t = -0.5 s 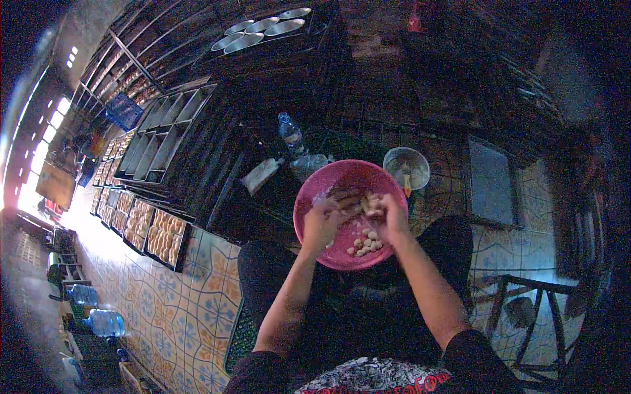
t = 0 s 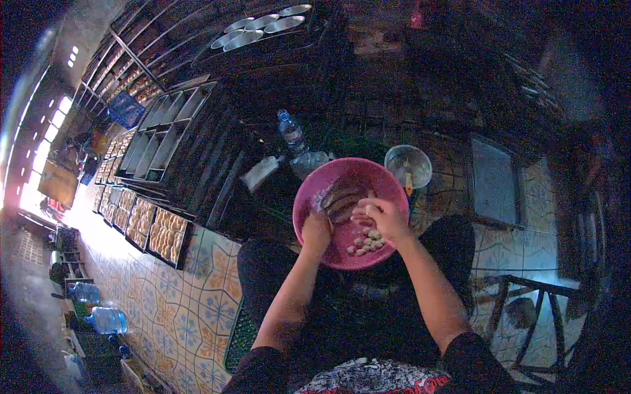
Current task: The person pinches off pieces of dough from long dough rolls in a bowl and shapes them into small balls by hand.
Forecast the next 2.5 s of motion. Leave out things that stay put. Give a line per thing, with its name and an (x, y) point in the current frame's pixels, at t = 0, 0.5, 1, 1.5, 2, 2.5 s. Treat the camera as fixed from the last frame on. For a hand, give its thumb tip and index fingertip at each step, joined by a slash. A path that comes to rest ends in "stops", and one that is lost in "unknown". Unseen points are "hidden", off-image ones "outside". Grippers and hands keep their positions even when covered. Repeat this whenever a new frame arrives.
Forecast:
small pale dough piece: (371, 210) (359, 205) (371, 208) (365, 205) (352, 213) (352, 205)
left hand: (326, 216)/(325, 214) (350, 212)/(352, 202) (334, 230)/(334, 225) (327, 223)/(327, 218) (354, 212)/(351, 205) (345, 202)/(349, 199)

